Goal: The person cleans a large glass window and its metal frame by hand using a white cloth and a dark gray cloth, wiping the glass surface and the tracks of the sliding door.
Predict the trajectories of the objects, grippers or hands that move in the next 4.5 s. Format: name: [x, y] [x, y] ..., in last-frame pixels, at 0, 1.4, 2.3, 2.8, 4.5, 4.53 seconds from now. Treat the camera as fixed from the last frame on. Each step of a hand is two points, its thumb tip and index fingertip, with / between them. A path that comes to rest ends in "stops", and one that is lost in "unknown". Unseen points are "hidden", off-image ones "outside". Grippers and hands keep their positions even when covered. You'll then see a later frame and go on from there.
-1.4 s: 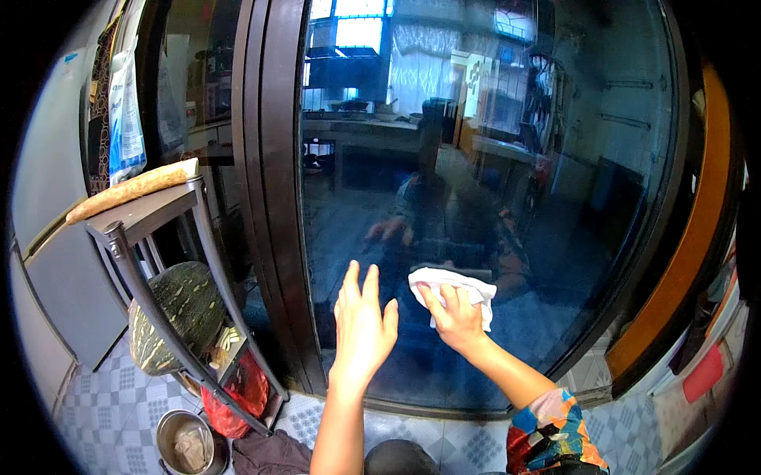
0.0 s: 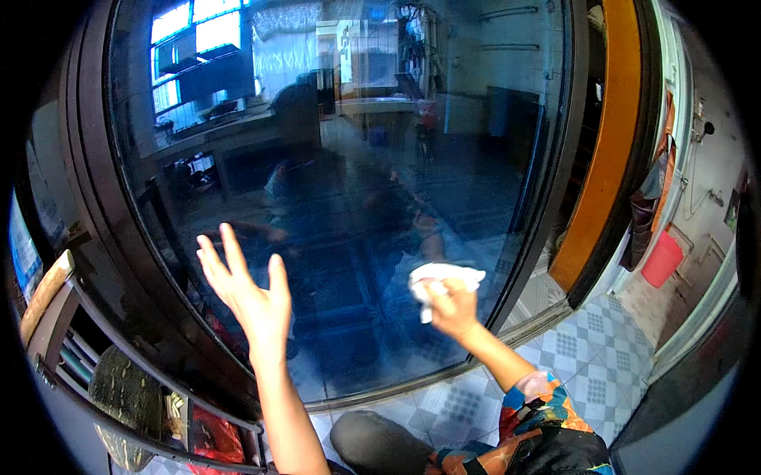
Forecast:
white cloth: [445, 281] [323, 294] [264, 318] [216, 322] [164, 109] [167, 111]
left hand: [272, 261]/[224, 224] [187, 282]/[155, 271] [130, 314]/[114, 291] [146, 297]/[184, 273] [180, 148]/[168, 90] [187, 159]/[174, 102]
right hand: [433, 298]/[423, 279] [304, 321]/[279, 314] [258, 348]/[236, 345] [210, 287]/[193, 277] [321, 231]/[321, 194] [321, 232]/[321, 195]

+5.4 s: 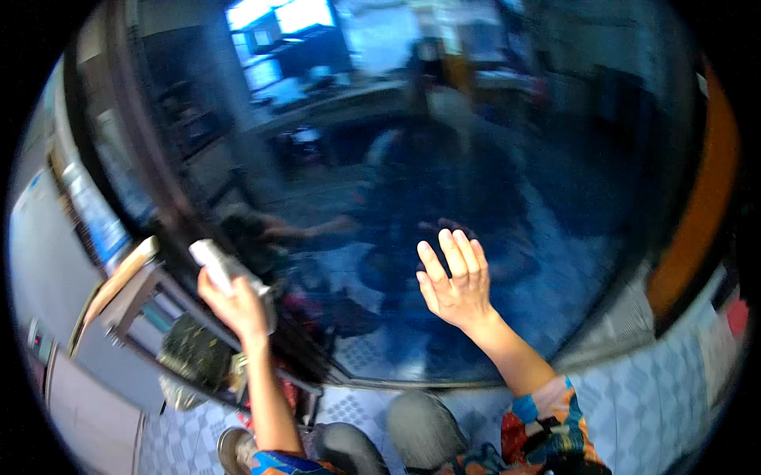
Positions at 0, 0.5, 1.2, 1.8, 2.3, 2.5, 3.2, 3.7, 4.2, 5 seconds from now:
white cloth: [219, 268] [270, 311] [257, 308] [306, 308] [610, 259] [614, 267] [651, 266] [685, 255] [701, 289] [472, 424]
sliding glass door with metal frame: [410, 172] [437, 184] [432, 207] [439, 214] [474, 194] [493, 186] [524, 227] [579, 243] [623, 252] [585, 262]
left hand: [234, 279]/[211, 266] [261, 296]/[247, 293] [257, 300]/[230, 292] [319, 305]/[292, 294] [605, 277]/[592, 261] [617, 278]/[601, 268] [638, 281]/[638, 271] [673, 273]/[674, 263] [684, 296]/[685, 287] [477, 431]/[471, 424]
right hand: [427, 273]/[430, 241] [627, 258]/[651, 258] [640, 257]/[660, 258] [637, 249]/[658, 253] [595, 286]/[615, 291] [588, 287]/[610, 293] [610, 289]/[631, 293] [646, 279]/[658, 282] [689, 273]/[688, 273] [529, 345]/[527, 336]

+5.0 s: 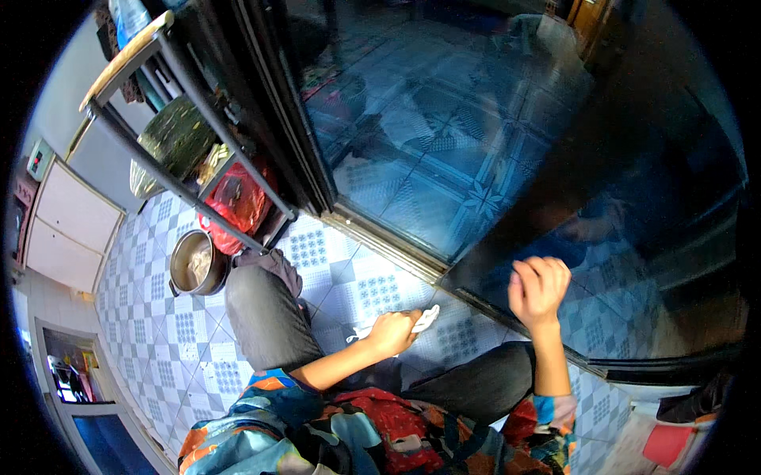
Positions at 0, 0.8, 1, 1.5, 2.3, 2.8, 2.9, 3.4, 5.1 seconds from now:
white cloth: [419, 321] [420, 336] [425, 343] [418, 332] [382, 342] [380, 342] [380, 341] [382, 344] hidden
sliding glass door with metal frame: [630, 232] [607, 265] [616, 294] [468, 252] stops
left hand: [419, 330]/[418, 320] [417, 347]/[416, 334] [415, 355]/[419, 339] [411, 344]/[411, 331] [383, 343]/[377, 342] stops
right hand: [521, 273]/[526, 262] [513, 258]/[514, 253] [544, 274]/[546, 270] [455, 296]/[459, 291] [358, 270]/[364, 251] [351, 247]/[351, 233] [350, 242]/[352, 227] [341, 239]/[349, 226] [345, 233]/[348, 224]

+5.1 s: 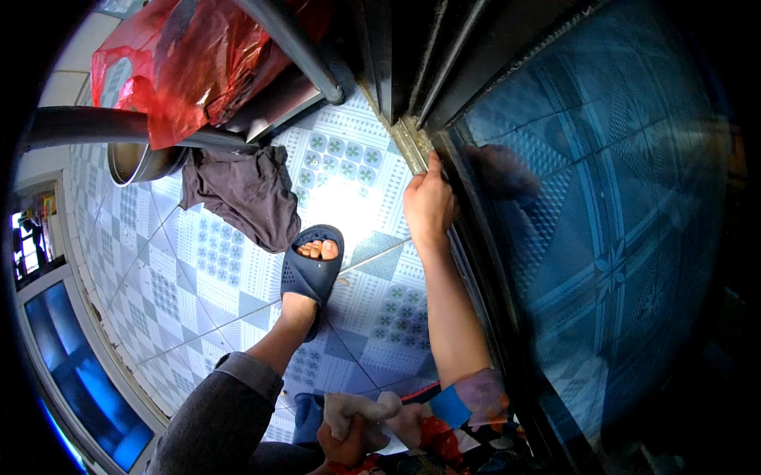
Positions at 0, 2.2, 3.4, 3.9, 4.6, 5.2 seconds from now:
white cloth: hidden hidden hidden hidden outside [155, 463]
dark gray cloth: [244, 192] [244, 192] [244, 192] [244, 192] [244, 192] [208, 185]
right hand: [420, 174]/[433, 157] [393, 164]/[403, 143] [379, 211]/[382, 211] [412, 292]/[413, 287] [287, 243]/[283, 225] [230, 204]/[229, 192]

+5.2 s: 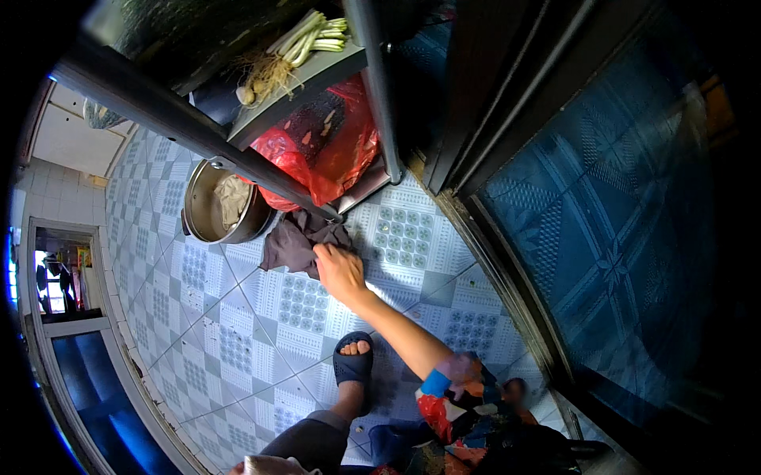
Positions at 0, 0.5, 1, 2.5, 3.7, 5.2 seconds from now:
white cloth: [271, 467] [385, 425] [415, 422] [407, 410] [390, 420] [372, 436]
dark gray cloth: [303, 243] [490, 338] [465, 319] [414, 264] [409, 253] [482, 295]
left hand: outside/[260, 470] [380, 431]/[376, 414] [409, 431]/[409, 414] [407, 420]/[403, 408] [390, 424]/[390, 412] [379, 435]/[369, 426]
right hand: [322, 259]/[320, 249] [541, 354]/[553, 344] [504, 313]/[512, 318] [397, 249]/[397, 241] [410, 249]/[411, 238] [517, 311]/[527, 309]

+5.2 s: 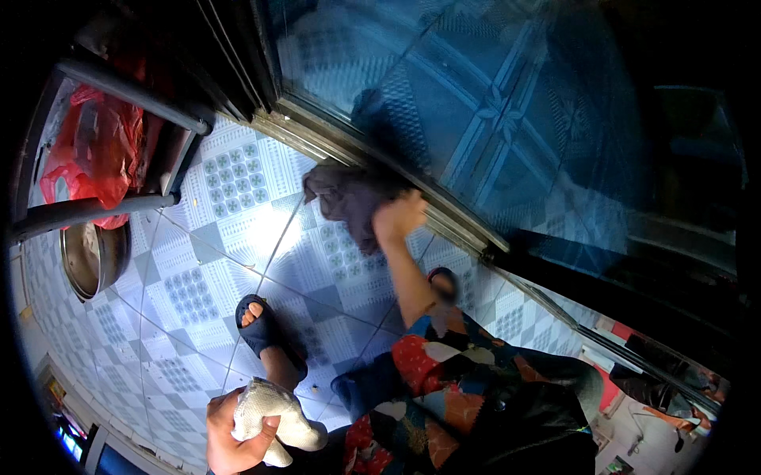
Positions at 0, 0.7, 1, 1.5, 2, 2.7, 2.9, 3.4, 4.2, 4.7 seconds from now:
white cloth: [271, 418] [263, 412] [261, 409] [258, 403] [264, 400] [265, 394] [262, 397] [265, 397] [255, 406] [213, 377]
dark gray cloth: [353, 199] [307, 206] [272, 195] [244, 187] [251, 189] [240, 212] [227, 232] [216, 236] [217, 236] [141, 267]
left hand: [275, 414]/[264, 407] [265, 413]/[254, 402] [266, 413]/[253, 402] [257, 402]/[252, 395] [267, 402]/[259, 391] [266, 395]/[261, 385] [264, 397]/[257, 386] [268, 399]/[261, 388] [262, 410]/[250, 398] [210, 373]/[204, 353]
right hand: [398, 200]/[409, 193] [380, 200]/[392, 185] [303, 156]/[314, 145] [268, 140]/[265, 117] [267, 137]/[265, 125] [259, 190]/[251, 173] [258, 199]/[242, 175] [210, 219]/[199, 202] [238, 217]/[236, 183] [191, 260]/[190, 261]

